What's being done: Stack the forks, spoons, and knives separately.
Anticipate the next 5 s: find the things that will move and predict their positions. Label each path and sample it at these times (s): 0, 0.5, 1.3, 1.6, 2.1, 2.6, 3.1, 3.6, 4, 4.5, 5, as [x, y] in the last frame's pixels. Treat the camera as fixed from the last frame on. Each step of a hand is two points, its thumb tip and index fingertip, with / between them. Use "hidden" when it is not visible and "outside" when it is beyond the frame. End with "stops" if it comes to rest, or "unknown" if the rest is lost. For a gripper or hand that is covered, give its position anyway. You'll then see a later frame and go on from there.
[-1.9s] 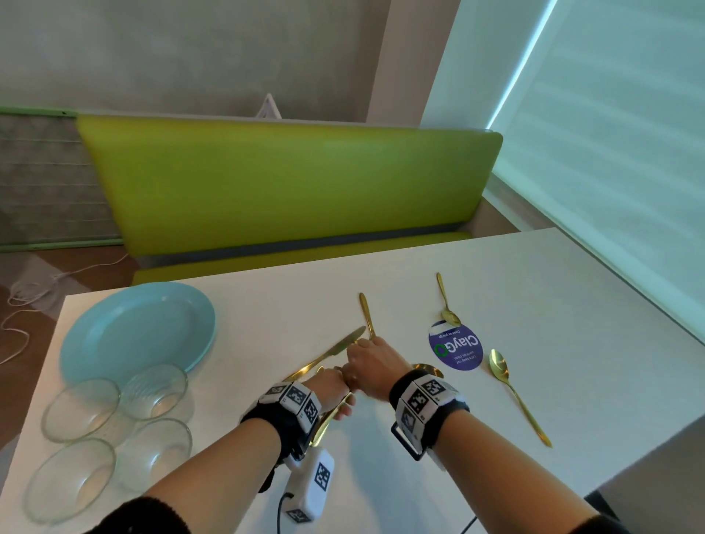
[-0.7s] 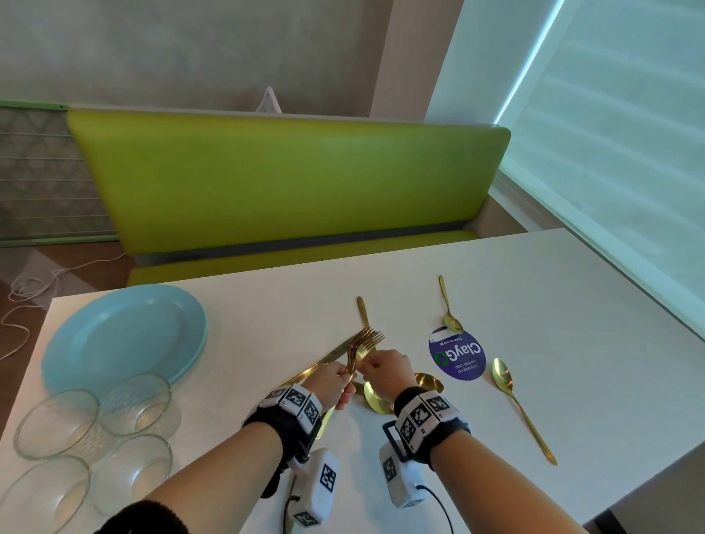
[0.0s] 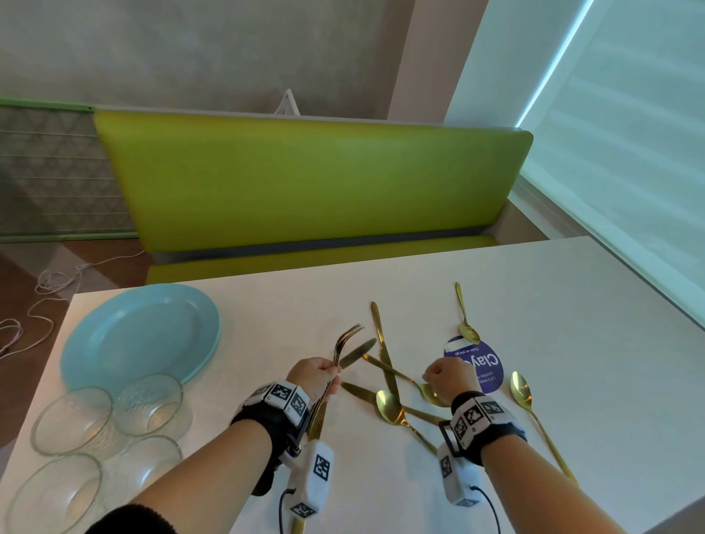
bunch of gold forks: [329, 380] [323, 369] [343, 413] [349, 428] [361, 423] [355, 405] [387, 395] [403, 399] [421, 400] [406, 388] [396, 375]
gold spoon: [405, 378] [401, 366] [360, 412] [366, 444] [384, 444] [378, 430] hidden hidden hidden hidden hidden
gold spoon: [404, 422] [404, 422] [404, 422] [404, 422] [404, 422] [415, 434] [409, 395] [418, 397] [436, 397] [422, 384] [411, 372]
gold spoon: [540, 424] [540, 424] [540, 424] [540, 424] [540, 424] [540, 424] [540, 424] [540, 424] [540, 424] [538, 418] [515, 406]
left hand: [333, 368]/[342, 372] [324, 358]/[334, 364] [362, 415]/[363, 408] [366, 426]/[373, 420] [367, 418]/[376, 421] [363, 396]/[369, 404] [397, 385]/[402, 389] [417, 388]/[418, 393] [438, 393]/[435, 396] [417, 380]/[420, 382] [409, 373]/[410, 372]
right hand: [427, 371]/[426, 374] [413, 372]/[411, 368] [369, 405]/[371, 404] [380, 443]/[384, 434] [428, 419]/[427, 409] [429, 435]/[424, 437] [400, 400]/[403, 404] [407, 401]/[411, 407] [424, 403]/[429, 411] [519, 411]/[527, 409] [516, 412]/[521, 417]

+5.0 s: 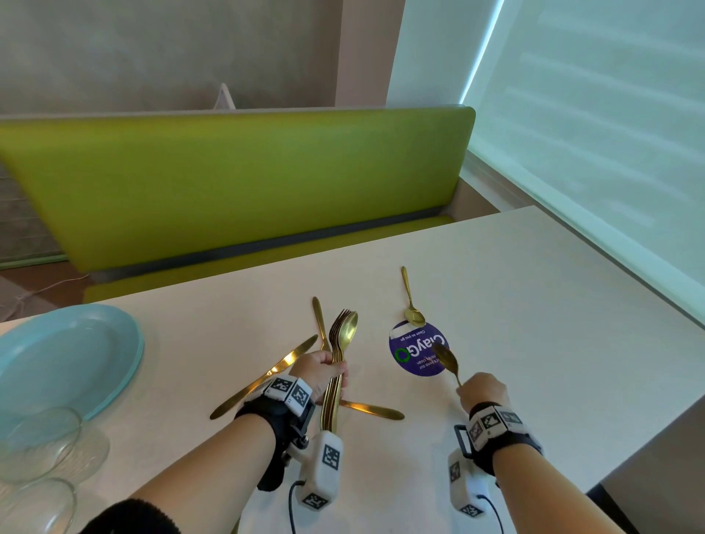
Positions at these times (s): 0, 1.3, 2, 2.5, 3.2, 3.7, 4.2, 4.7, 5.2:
bunch of gold forks: [332, 371] [285, 345] [262, 345] [253, 343] [184, 519] outside outside outside outside
gold spoon: [460, 384] [288, 335] [264, 334] hidden hidden hidden hidden hidden hidden
gold spoon: [410, 297] [406, 287] [406, 293] [326, 326] [216, 485] hidden hidden hidden hidden
left hand: [346, 366]/[345, 366] [292, 332]/[299, 335] [273, 331]/[275, 336] [263, 336]/[267, 336] [219, 510]/[226, 489] outside outside outside outside
right hand: [462, 390]/[469, 394] [392, 298]/[390, 309] [411, 301]/[413, 307] [339, 336]/[334, 333] [242, 498]/[235, 492] outside outside outside outside

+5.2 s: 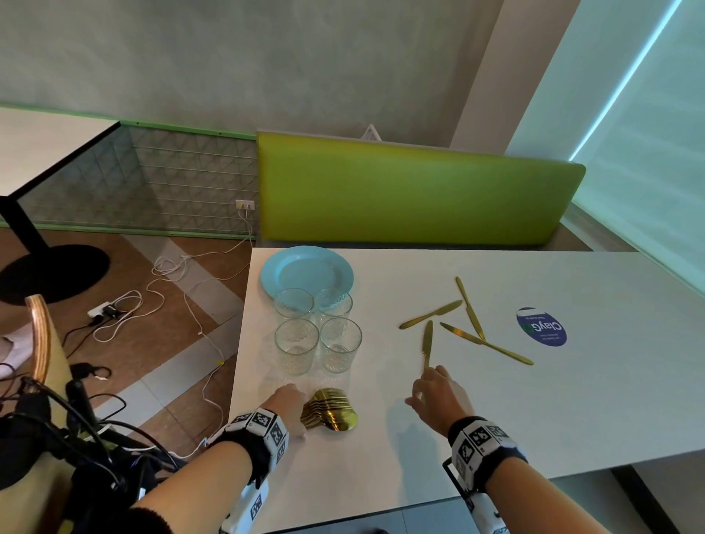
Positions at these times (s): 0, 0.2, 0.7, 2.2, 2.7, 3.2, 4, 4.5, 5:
bunch of gold forks: [311, 413] [312, 411] [325, 402] hidden hidden hidden hidden hidden hidden
gold knife: [431, 314] [431, 314] [431, 314] [421, 321] [407, 309] [428, 289] [428, 300] [416, 288] [410, 289]
gold knife: [486, 344] [486, 344] [486, 344] [488, 344] [487, 346] [464, 299] [434, 289] [422, 279] [417, 279]
left hand: [310, 425]/[303, 390] [314, 421]/[302, 390] [330, 404]/[319, 381] [412, 313]/[411, 317] [414, 303]/[405, 305] [433, 285]/[436, 290] [427, 294]/[436, 292] [420, 281]/[423, 278] [416, 280]/[419, 284]
right hand: [403, 391]/[409, 387] [410, 389]/[417, 386] [426, 381]/[428, 385] [489, 341]/[491, 340] [495, 340]/[492, 344] [465, 304]/[467, 307] [433, 299]/[432, 302] [465, 289]/[463, 295] [465, 301]/[471, 307]

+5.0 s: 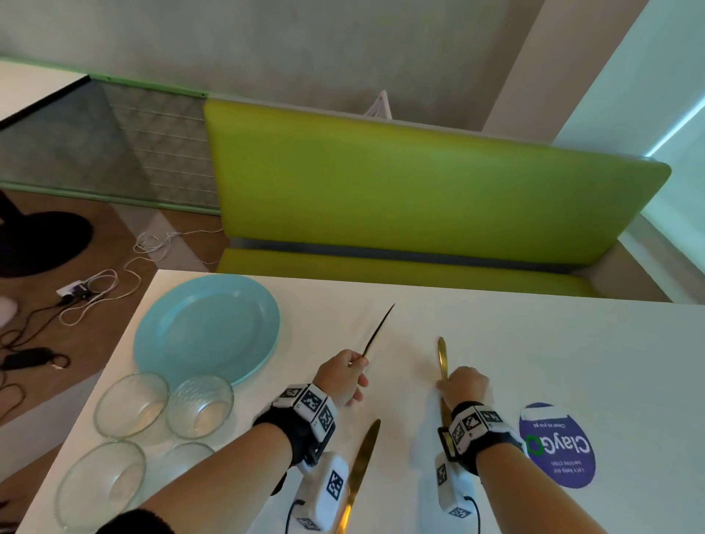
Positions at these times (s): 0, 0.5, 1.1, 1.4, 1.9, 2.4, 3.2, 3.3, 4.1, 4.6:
gold knife: [363, 355] [360, 361] [357, 426] [333, 461] [298, 455] [294, 460] [302, 469] [307, 474] outside outside
gold knife: [365, 355] [361, 361] [358, 426] [333, 461] [298, 455] [294, 460] [303, 469] [308, 475] outside outside
gold knife: [444, 385] [435, 392] [362, 446] [332, 468] [298, 457] [294, 462] [302, 470] [307, 476] outside outside
gold knife: [355, 484] [355, 484] [355, 484] [355, 484] [355, 484] [360, 493] [323, 471] [325, 473] [324, 527] outside
left hand: [362, 358]/[367, 364] [359, 365]/[365, 368] [355, 424]/[360, 443] [337, 468]/[348, 479] [293, 461]/[311, 453] [294, 458]/[301, 465] [300, 469]/[307, 471] [305, 474]/[309, 479] outside outside
right hand: [443, 385]/[451, 391] [439, 393]/[443, 393] [383, 462]/[377, 462] [351, 528]/[355, 510] [353, 488]/[353, 474] [342, 524]/[363, 522] [311, 500]/[301, 529] [309, 506]/outside outside outside

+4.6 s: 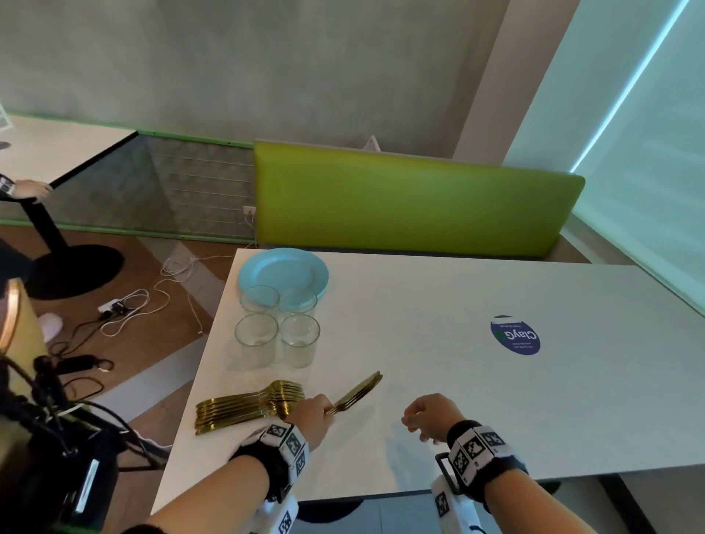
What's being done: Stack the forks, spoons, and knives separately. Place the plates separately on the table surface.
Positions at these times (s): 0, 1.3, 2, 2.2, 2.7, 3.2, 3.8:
gold knife: [334, 408] [257, 437] stops
gold knife: [334, 408] [257, 437] stops
gold knife: [334, 408] [257, 437] stops
gold knife: [335, 410] [258, 437] stops
left hand: [333, 410]/[328, 404] [244, 429]/[280, 412] [259, 463]/[258, 436] [271, 352]/[272, 345] [249, 232]/[243, 222] [240, 273]/[235, 264] [247, 273]/[247, 258]
right hand: [405, 418]/[406, 422] [347, 459]/[351, 455] [330, 427]/[340, 422] [331, 398]/[341, 393] [348, 291]/[353, 295] [327, 280]/[334, 277] [318, 279]/[329, 274]

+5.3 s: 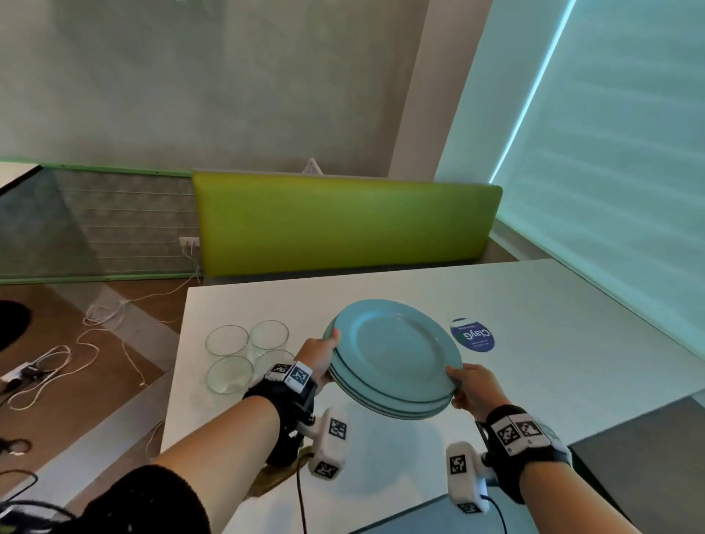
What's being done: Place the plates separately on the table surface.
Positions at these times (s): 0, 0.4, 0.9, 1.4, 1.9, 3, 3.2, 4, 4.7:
light blue plate: [395, 350] [432, 337] [453, 387] [439, 408] [435, 413] [431, 420] stops
light blue plate: [391, 363] [376, 333] [332, 318] [316, 324] [318, 327] [391, 333] [443, 333] [528, 354] [560, 391]
stack of light blue plates: [390, 370] [377, 339] [332, 325] [315, 330] [318, 333] [390, 341] [440, 341] [471, 322] [443, 310]
left hand: [340, 332]/[346, 349] [344, 315]/[347, 329] [286, 309]/[272, 322] [267, 311]/[257, 322] [270, 311]/[260, 323] [339, 308]/[339, 323] [385, 305]/[386, 323] [437, 297]/[429, 307] [409, 293]/[399, 301]
right hand: [448, 375]/[447, 381] [478, 357]/[472, 351] [491, 414]/[490, 412] [461, 439]/[461, 443] [444, 455]/[450, 457] [477, 373]/[483, 383] [488, 349]/[492, 360] [577, 359]/[574, 367] [595, 422]/[593, 426]

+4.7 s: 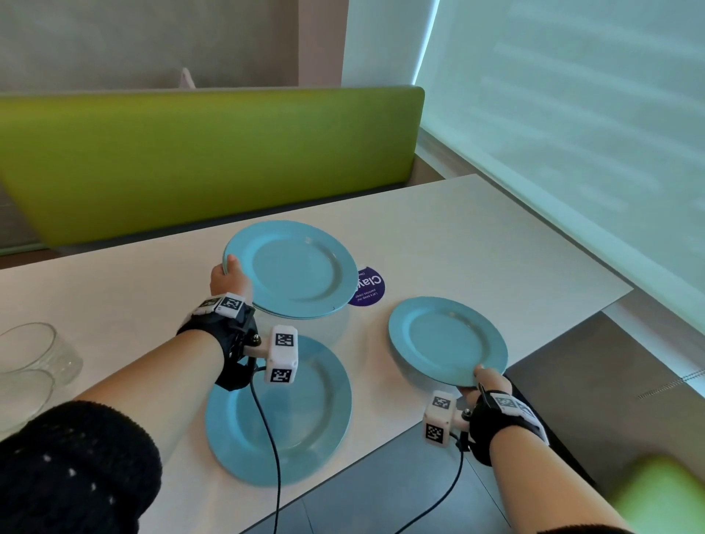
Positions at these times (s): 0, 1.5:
stack of light blue plates: [291, 269] [311, 270]
left hand: [228, 255]/[229, 265] [252, 254]/[253, 266]
right hand: [478, 374]/[480, 374] [456, 364]/[467, 375]

